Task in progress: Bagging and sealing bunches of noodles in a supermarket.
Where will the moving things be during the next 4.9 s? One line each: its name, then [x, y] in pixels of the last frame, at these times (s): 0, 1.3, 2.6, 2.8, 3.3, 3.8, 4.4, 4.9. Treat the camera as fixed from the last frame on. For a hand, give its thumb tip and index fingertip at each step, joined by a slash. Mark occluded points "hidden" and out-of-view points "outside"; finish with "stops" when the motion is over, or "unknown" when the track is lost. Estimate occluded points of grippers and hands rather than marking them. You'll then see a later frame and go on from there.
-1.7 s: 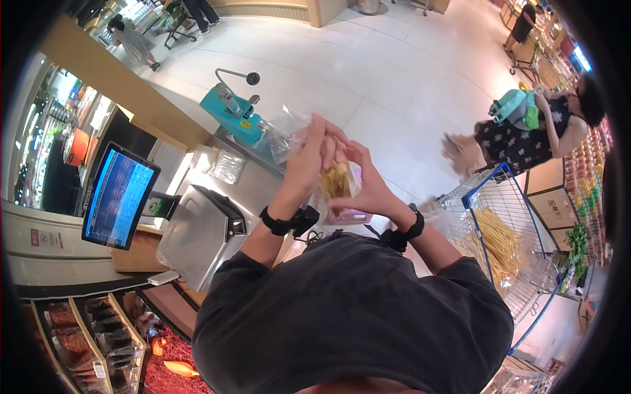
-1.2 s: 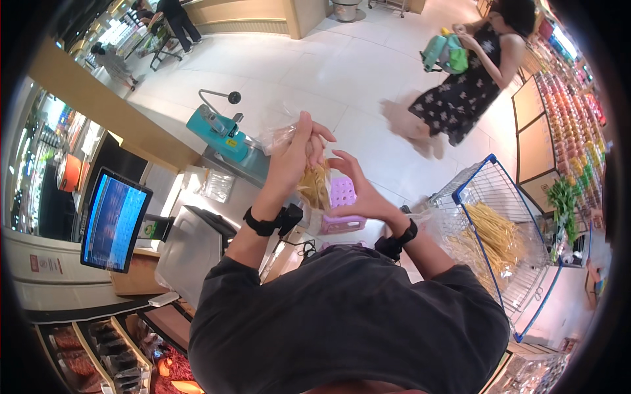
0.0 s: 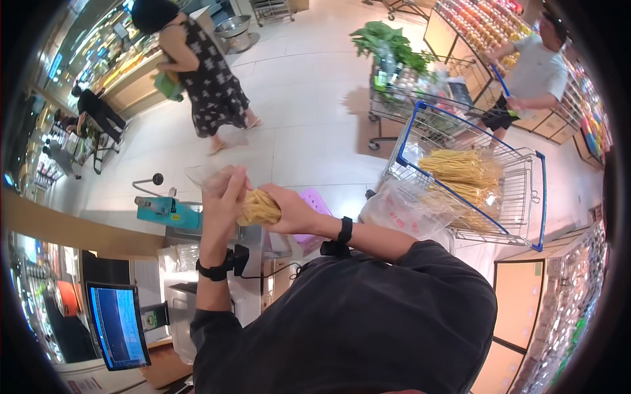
clear bag of yellow noodles: [256, 207] [271, 207] [273, 219] [274, 213] [219, 202] [199, 196] [199, 205] [205, 208]
left hand: [244, 167]/[248, 185] [230, 146]/[235, 179] [246, 150]/[243, 179] [238, 150]/[245, 184] [173, 189]/[190, 203] [169, 202]/[174, 207] [173, 218]/[177, 220] [173, 220]/[177, 222]
right hand: [263, 217]/[260, 185] [283, 224]/[265, 201] [294, 222]/[261, 211] [299, 220]/[258, 208] [234, 207]/[214, 192] [214, 197]/[199, 189] [211, 211]/[199, 205] [217, 212]/[205, 202]

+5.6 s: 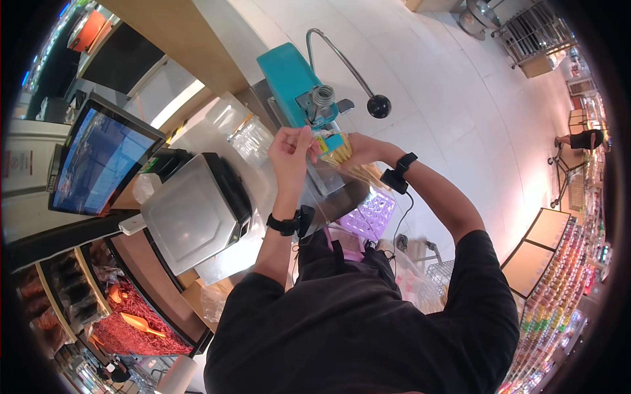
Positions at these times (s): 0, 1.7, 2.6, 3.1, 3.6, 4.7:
clear bag of yellow noodles: [344, 156] [301, 169] [299, 165] [300, 164] [298, 169] [299, 170]
metal sealer lever with black knob: [345, 62] [345, 62] [345, 62] [351, 66] [360, 109] [353, 130]
left hand: [309, 128]/[308, 132] [300, 129]/[297, 132] [305, 127]/[303, 135] [304, 127]/[304, 132] [301, 131]/[307, 126] [296, 130]/[295, 136]
right hand: [343, 167]/[335, 152] [296, 166]/[297, 142] [394, 104]/[400, 102] [365, 94]/[367, 102] [375, 147]/[377, 153] [358, 170]/[359, 170]

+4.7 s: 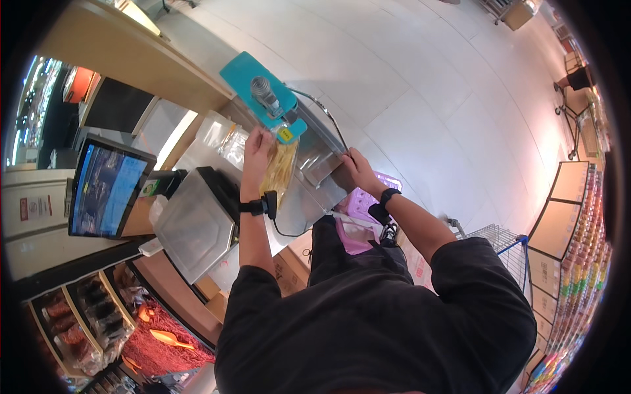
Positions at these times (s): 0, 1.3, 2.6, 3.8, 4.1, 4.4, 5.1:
clear bag of yellow noodles: [280, 165] [278, 164] [369, 181] [473, 233] [484, 239] [491, 238] [474, 316]
metal sealer lever with black knob: [328, 117] [267, 55] [280, 63] stops
left hand: [269, 129]/[270, 135] [260, 127]/[263, 128] [282, 112]/[288, 153] [520, 188]/[520, 182] [526, 190]/[524, 187] [514, 248]/[530, 195] [444, 305]/[455, 299]
right hand: [345, 155]/[347, 156] [284, 63]/[296, 78] [350, 199]/[357, 133] [445, 249]/[462, 178] [459, 255]/[485, 187] [475, 257]/[501, 221] [469, 325]/[495, 306]

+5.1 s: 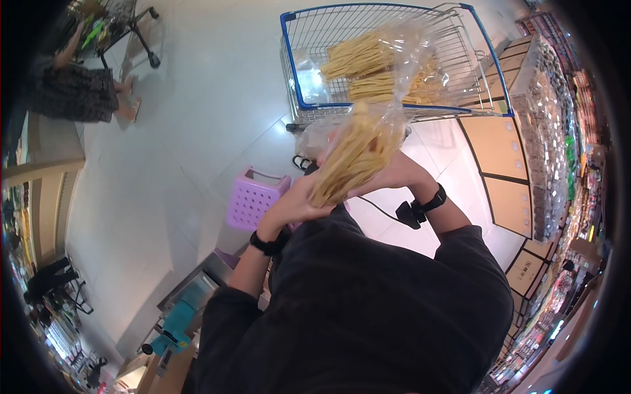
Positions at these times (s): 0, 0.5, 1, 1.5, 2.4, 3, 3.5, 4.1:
clear bag of yellow noodles: [359, 153] [440, 117] [439, 124] [436, 134] [382, 160] [359, 168] [345, 164] [334, 160]
large translucent plastic bag with red print: [320, 140] [331, 136] [336, 150] [337, 150] [305, 153] [321, 149] [310, 148] [322, 155]
left hand: [332, 203]/[334, 172] [349, 141]/[320, 136] [304, 159]/[288, 147] [314, 156]/[299, 139] [311, 156]/[310, 166] [304, 149]/[308, 160] [320, 142]/[319, 149] [357, 170]/[352, 171]
right hand: [354, 194]/[341, 122] [432, 128]/[441, 101] [432, 135]/[439, 116] [425, 148]/[438, 116] [361, 180]/[361, 158] [357, 178]/[348, 154] [349, 170]/[347, 153] [333, 166]/[335, 144]

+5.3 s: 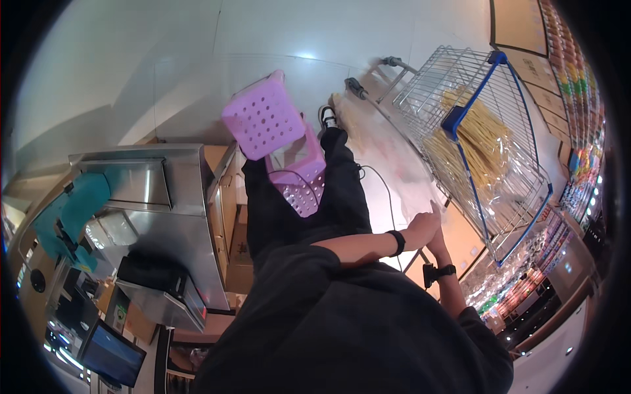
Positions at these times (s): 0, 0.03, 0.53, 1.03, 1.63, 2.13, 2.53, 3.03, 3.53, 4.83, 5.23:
clear bag of yellow noodles: [481, 130] [481, 130] [481, 130] [476, 130] [495, 136] [539, 216] [460, 199] [346, 285] [254, 363] [195, 348] outside
large translucent plastic bag with red print: [386, 158] [384, 160] [449, 183] [453, 172] [402, 341] stops
left hand: [430, 223]/[429, 220] [430, 223]/[428, 221] [410, 178]/[400, 177] [401, 182]/[391, 183] [417, 183]/[406, 173] [517, 216]/[578, 212] [435, 240]/[471, 212] [336, 247]/[277, 235] [287, 310]/[204, 277] [125, 372]/[119, 361] outside
right hand: [414, 225]/[429, 201] [414, 226]/[428, 202] [503, 192]/[499, 187] [477, 141]/[486, 121] [499, 148]/[502, 142] [561, 242]/[576, 227] [410, 383]/[427, 388] unknown

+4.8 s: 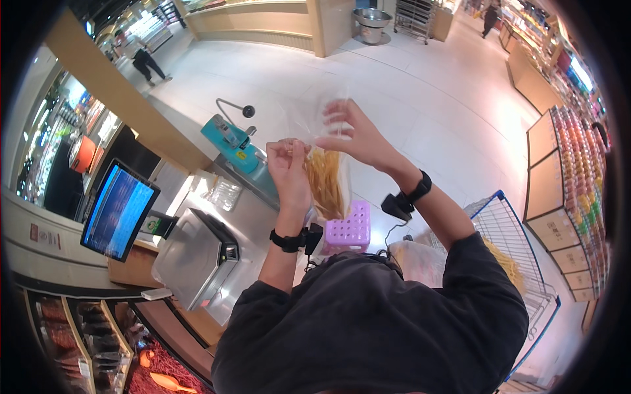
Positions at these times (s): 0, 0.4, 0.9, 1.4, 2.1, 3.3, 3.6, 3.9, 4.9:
clear bag of yellow noodles: [325, 179] [297, 173] [301, 194] [316, 221] [330, 207] [327, 186] [289, 156] [277, 150] [292, 173]
left hand: [300, 142]/[293, 143] [263, 156]/[257, 158] [276, 175]/[268, 173] [326, 192]/[303, 149] [328, 160]/[336, 171] [292, 150]/[299, 160] [252, 137]/[253, 148] [249, 137]/[252, 148] [285, 138]/[281, 141]
right hand: [320, 141]/[325, 112] [311, 131]/[317, 133] [318, 160]/[318, 159] [299, 171]/[302, 170] [329, 229]/[328, 204] [324, 199]/[331, 170] [295, 161]/[296, 139] [285, 156]/[288, 135] [309, 187]/[287, 160]

